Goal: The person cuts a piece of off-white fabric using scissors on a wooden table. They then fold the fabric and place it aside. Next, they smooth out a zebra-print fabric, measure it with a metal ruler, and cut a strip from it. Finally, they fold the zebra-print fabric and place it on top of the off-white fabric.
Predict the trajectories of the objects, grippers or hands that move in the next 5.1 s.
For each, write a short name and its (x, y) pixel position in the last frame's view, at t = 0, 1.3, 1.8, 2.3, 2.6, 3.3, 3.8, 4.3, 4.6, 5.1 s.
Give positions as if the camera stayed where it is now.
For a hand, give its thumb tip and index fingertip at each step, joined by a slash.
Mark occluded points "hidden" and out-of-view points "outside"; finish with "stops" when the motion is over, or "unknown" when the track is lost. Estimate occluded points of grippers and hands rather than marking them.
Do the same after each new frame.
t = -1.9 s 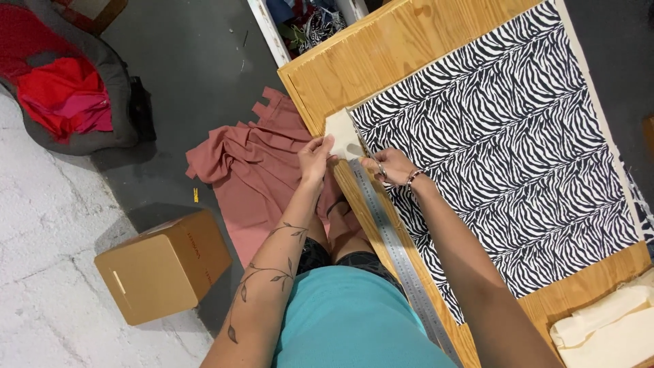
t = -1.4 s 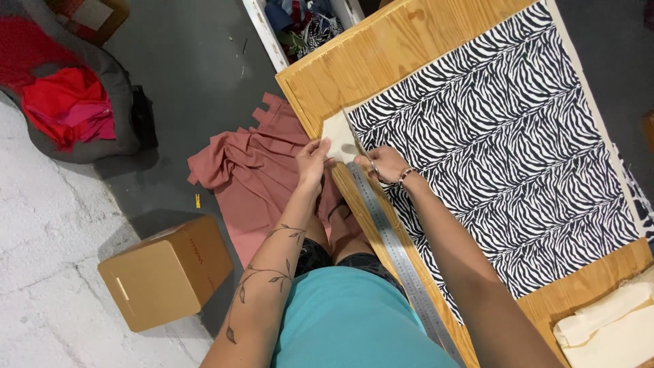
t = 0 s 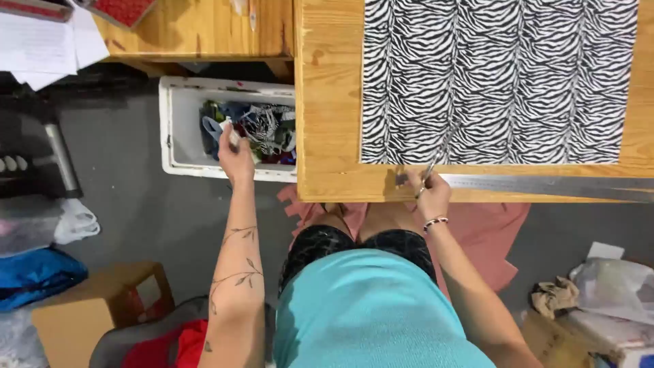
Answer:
metal scissors: (429, 172) (392, 172) (368, 205) (364, 199) (362, 196) (362, 192) (363, 185) (365, 171) (366, 163) (366, 153)
small off-white fabric scrap: (231, 133) (246, 138) stops
left hand: (248, 140)/(232, 129) (303, 135)/(299, 135) (359, 164)/(358, 161) (357, 165)/(356, 164) (356, 165)/(355, 163) (355, 164)/(354, 163) (354, 164)/(354, 163) (351, 163)/(350, 162) stops
right hand: (408, 172)/(416, 182) (373, 183)/(377, 196) (362, 218)/(366, 240) (352, 206)/(360, 228) (350, 202)/(358, 225) (351, 199)/(360, 221) (352, 188)/(361, 211) (351, 174)/(362, 197) (354, 165)/(363, 189) (357, 158)/(366, 186)

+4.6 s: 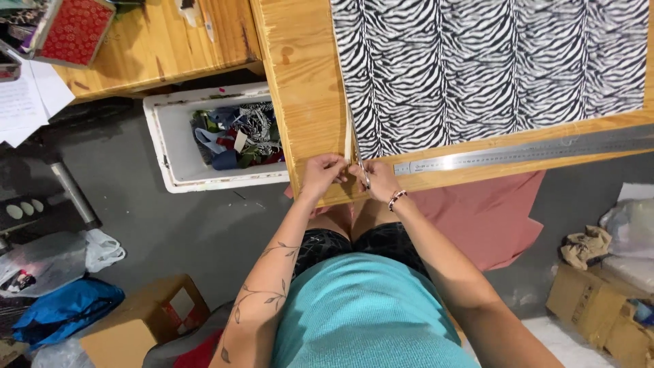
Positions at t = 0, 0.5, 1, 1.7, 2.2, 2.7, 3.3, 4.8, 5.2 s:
metal scissors: (361, 159) (359, 150) (358, 139) (354, 119) (351, 108) (349, 101) (346, 84) (351, 81) (356, 69)
thin off-white fabric strip: (347, 138) (347, 135) (345, 130) (342, 123) (341, 124) (341, 119) (339, 120) (280, 65) (276, 60)
left hand: (346, 162)/(346, 162) (343, 166)/(342, 163) (343, 166)/(342, 163) (340, 167)/(340, 164) (338, 168)/(339, 164) (337, 170)/(339, 165) (337, 172)/(338, 168) (231, 78)/(237, 83) (336, 28)/(314, 4)
right hand: (348, 164)/(362, 187) (349, 157)/(364, 183) (346, 144)/(361, 169) (341, 123)/(357, 153) (337, 110)/(353, 143) (334, 98)/(349, 132) (330, 83)/(348, 118) (343, 85)/(356, 121) (347, 79)/(362, 112)

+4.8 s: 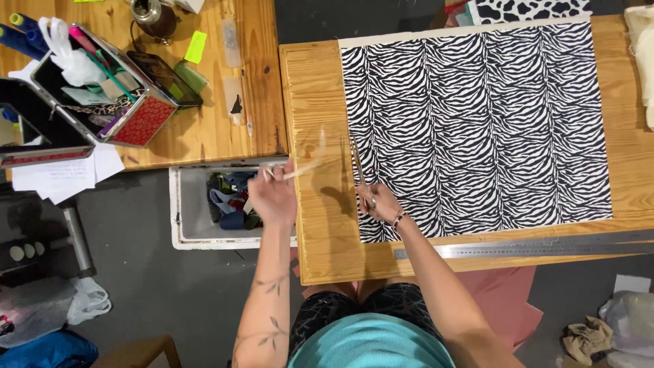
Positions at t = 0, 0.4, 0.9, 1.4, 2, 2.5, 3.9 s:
metal scissors: (362, 178) (366, 169) (357, 163) (355, 161) (356, 149) (355, 159) (353, 151)
thin off-white fabric strip: (307, 167) (300, 155) (299, 152) (297, 151) (301, 137) (299, 141) (294, 130)
left hand: (266, 174)/(269, 178) (352, 136)/(335, 116) (342, 120)/(340, 122) (341, 124)/(335, 127) (344, 100)/(342, 101) (339, 102)/(335, 106) (319, 107)/(322, 115)
right hand: (355, 181)/(363, 209) (358, 177)/(369, 203) (350, 171)/(362, 200) (343, 168)/(358, 191) (347, 155)/(360, 184) (345, 166)/(360, 192) (343, 157)/(357, 185)

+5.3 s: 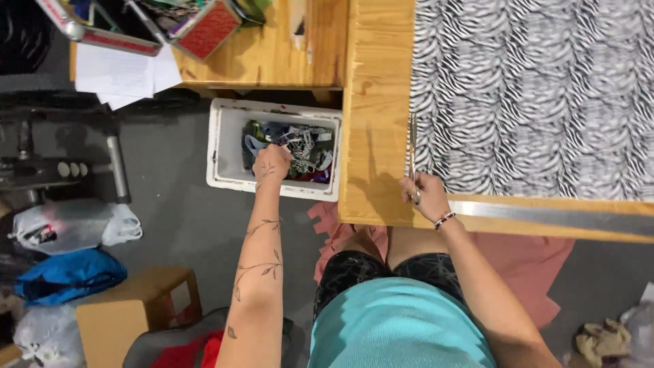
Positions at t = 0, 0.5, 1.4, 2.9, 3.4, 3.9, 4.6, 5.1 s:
metal scissors: (413, 164) (478, 186) outside outside outside outside outside outside
zebra-print fabric panel: (536, 100) (536, 100) (536, 100) (536, 100) (536, 100) (536, 100) (536, 100) (594, 91)
left hand: (283, 154)/(282, 157) (417, 187)/(433, 175) outside outside outside outside outside (626, 4)/(640, 26)
right hand: (400, 174)/(406, 195) (462, 200)/(475, 218) outside outside outside outside outside outside

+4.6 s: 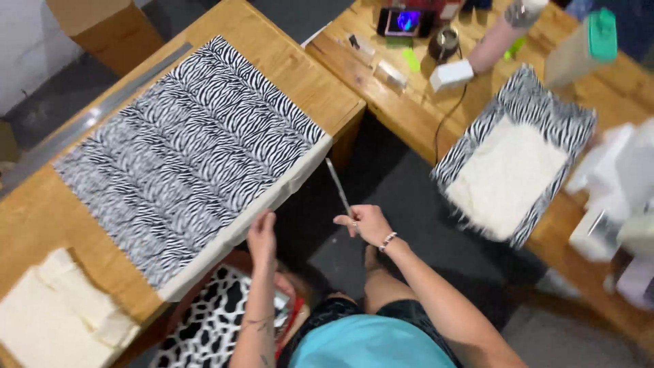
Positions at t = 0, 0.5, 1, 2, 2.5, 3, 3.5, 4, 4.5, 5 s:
metal scissors: (342, 194) (306, 126) (242, 116) (267, 133) (281, 133) (339, 150) (309, 126) (305, 115) (303, 142) (326, 179)
zebra-print fabric panel: (192, 162) (187, 159) (181, 157) (205, 124) (200, 119) (230, 134) (212, 125) (207, 112) (215, 114) (235, 118)
off-white fabric sheet: (250, 216) (245, 223) (243, 228) (188, 222) (180, 212) (187, 216) (181, 213) (169, 196) (174, 193) (204, 197)
left hand: (269, 209)/(266, 207) (214, 179)/(195, 191) (200, 164)/(166, 178) (202, 141)/(167, 138) (212, 145)/(191, 147) (271, 204)/(265, 225) (254, 153)/(223, 153) (234, 145)/(204, 138) (280, 177)/(266, 165) (281, 194)/(291, 198)
right hand: (333, 216)/(350, 227) (288, 133)/(295, 126) (244, 129)/(250, 113) (270, 144)/(278, 126) (274, 143)/(283, 134) (341, 165)/(347, 161) (296, 134)/(303, 125) (297, 133)/(304, 125) (295, 157)/(303, 153) (337, 191)/(348, 181)

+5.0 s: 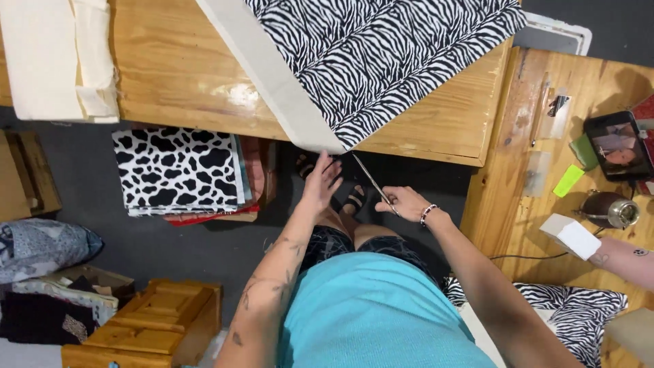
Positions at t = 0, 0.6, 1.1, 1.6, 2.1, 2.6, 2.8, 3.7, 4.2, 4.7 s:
metal scissors: (376, 185) (363, 175) (361, 172) (358, 167) (355, 164) (353, 162) (352, 160) (348, 151) (341, 144) (339, 138)
off-white fabric sheet: (271, 77) (282, 95) (282, 94) (281, 94) (281, 95) (276, 89) (278, 90) (277, 87) (273, 83) (271, 80)
left hand: (330, 155)/(334, 159) (340, 150)/(335, 153) (340, 150)/(334, 152) (339, 150)/(333, 152) (336, 149)/(331, 154) (321, 144)/(298, 125) (314, 141)/(286, 110) (304, 151)/(285, 118) (300, 155)/(285, 118) (298, 156)/(285, 119)
right hand: (372, 207)/(388, 206) (354, 191)/(371, 197) (352, 192)/(373, 199) (347, 183)/(369, 190) (344, 180)/(368, 188) (342, 175)/(364, 184) (340, 174)/(363, 182) (336, 164)/(360, 174) (329, 157)/(355, 167) (325, 148)/(350, 160)

